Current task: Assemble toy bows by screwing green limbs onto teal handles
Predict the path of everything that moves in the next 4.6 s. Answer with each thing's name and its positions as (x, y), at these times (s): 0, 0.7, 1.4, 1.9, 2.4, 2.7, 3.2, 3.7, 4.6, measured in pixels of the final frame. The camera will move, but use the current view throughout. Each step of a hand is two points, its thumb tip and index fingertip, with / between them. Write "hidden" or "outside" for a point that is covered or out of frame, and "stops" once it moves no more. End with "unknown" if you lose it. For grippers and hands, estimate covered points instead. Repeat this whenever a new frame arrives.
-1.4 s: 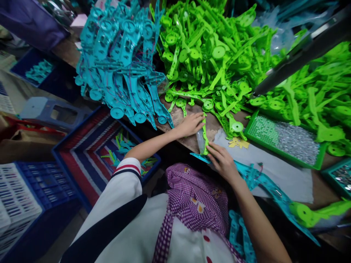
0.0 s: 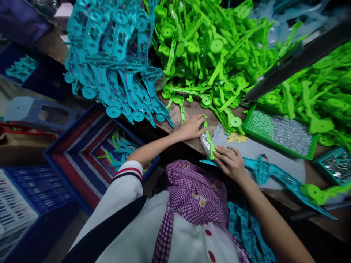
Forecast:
left hand: (207, 128)/(208, 120) (209, 122)/(207, 114) (210, 114)/(207, 115) (210, 120)/(207, 117) (211, 115)/(207, 117) (210, 114)/(205, 117) (209, 125)/(206, 119) (212, 126)/(207, 121) (212, 117)/(208, 119)

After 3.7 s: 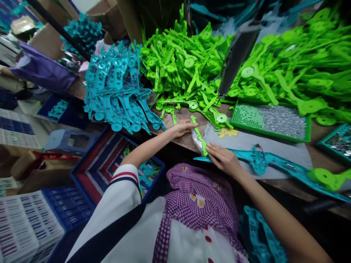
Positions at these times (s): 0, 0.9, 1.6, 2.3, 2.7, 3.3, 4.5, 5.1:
gray electric screwdriver: (238, 57) (238, 57) (238, 57) (238, 57) (238, 57) (238, 57) (238, 57) (240, 67)
left hand: (200, 126)/(196, 123) (199, 118)/(196, 121) (201, 131)/(198, 128) (200, 127)/(198, 126) (198, 124)/(196, 123) (198, 125)/(196, 123) (196, 119)/(191, 121) (197, 119)/(191, 121)
right hand: (211, 156)/(205, 149) (211, 156)/(204, 149) (210, 156)/(203, 150) (199, 138)/(202, 143) (198, 138)/(201, 142) (198, 138)/(201, 142) (199, 138)/(201, 142) (222, 74)/(228, 73)

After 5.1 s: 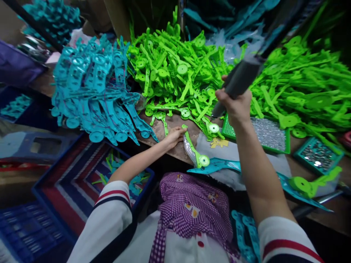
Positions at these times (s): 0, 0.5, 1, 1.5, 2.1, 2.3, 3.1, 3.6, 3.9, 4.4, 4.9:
gray electric screwdriver: (238, 83) (276, 89) (271, 90) (294, 90) (200, 95) (199, 96) (249, 88) (282, 102) (276, 102) (292, 102) (286, 131)
left hand: (190, 129)/(183, 131) (190, 130)/(186, 130) (190, 130)/(185, 129) (191, 130)/(185, 129) (192, 129)/(187, 130) (191, 129)/(186, 130) (190, 129)/(187, 129) (189, 142)/(189, 135) (190, 157)/(192, 147) (175, 160)/(174, 151) (189, 159)/(196, 147)
right hand: (220, 88)/(224, 87) (267, 87)/(250, 91) (264, 88)/(245, 91) (238, 85)/(231, 85) (194, 98)/(189, 101) (190, 99)/(186, 102) (246, 88)/(226, 95) (268, 100)/(261, 104) (264, 101)/(262, 106) (284, 99)/(268, 105) (278, 130)/(255, 128)

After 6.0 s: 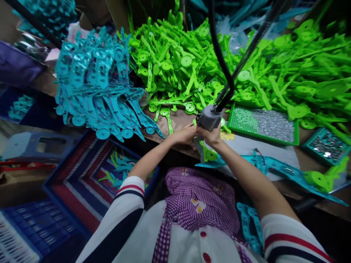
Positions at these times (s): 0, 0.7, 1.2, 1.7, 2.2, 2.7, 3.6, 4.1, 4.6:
green bow limb with clear insert: (202, 144) (201, 142) (200, 143) (200, 134) stops
gray electric screwdriver: (209, 121) (310, 154) (308, 121) (288, 120) (288, 87) (298, 87) (298, 89) (286, 100) (271, 115)
left hand: (196, 147)/(207, 133) (197, 149)/(202, 142) (216, 156)/(214, 153) (212, 145)/(211, 142) (212, 146)/(211, 143) (212, 145)/(210, 143) (212, 146)/(210, 143) (212, 145)/(212, 144) (209, 152)/(209, 147)
right hand: (193, 128)/(200, 127) (284, 153)/(272, 147) (283, 120)/(277, 122) (274, 121)/(271, 120) (283, 94)/(272, 98) (292, 85)/(281, 92) (296, 84)/(280, 90) unknown

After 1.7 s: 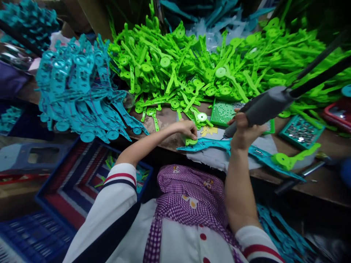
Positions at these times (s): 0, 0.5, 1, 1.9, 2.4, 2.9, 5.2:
gray electric screwdriver: (259, 110) (258, 80) (267, 74) (268, 76) (249, 89) (220, 110) (191, 123)
left hand: (196, 140)/(196, 138) (196, 141)/(196, 139) (196, 140)/(195, 138) (196, 141)/(195, 138) (196, 140)/(196, 139) (193, 147)/(192, 141) (192, 137)/(193, 135)
right hand: (238, 111)/(238, 111) (244, 86)/(240, 90) (253, 77)/(249, 84) (258, 77)/(249, 83) unknown

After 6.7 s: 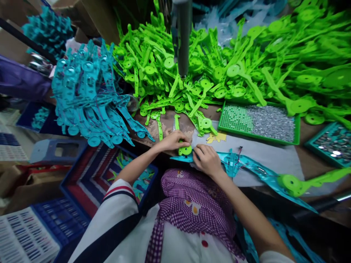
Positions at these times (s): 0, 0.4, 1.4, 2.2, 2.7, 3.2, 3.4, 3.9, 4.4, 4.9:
green bow limb with clear insert: (180, 137) (181, 137) (169, 130) stops
teal bow handle with one green limb attached: (233, 161) (233, 163) (219, 151) (220, 153) stops
left hand: (189, 145)/(189, 145) (190, 145)/(190, 144) (176, 137)/(177, 132) (238, 145)/(229, 146) (234, 151)/(234, 151) (230, 161)/(226, 154) (227, 155)/(224, 154) (224, 148)/(225, 148) (229, 151)/(231, 153) (228, 153)/(230, 154)
right hand: (194, 152)/(194, 150) (195, 154)/(190, 149) (210, 167)/(205, 158) (263, 179)/(264, 169) (252, 170)/(261, 157) (236, 144)/(236, 143) (235, 142)/(235, 142) (239, 162)/(238, 162) (217, 157)/(221, 158) (214, 155)/(219, 159)

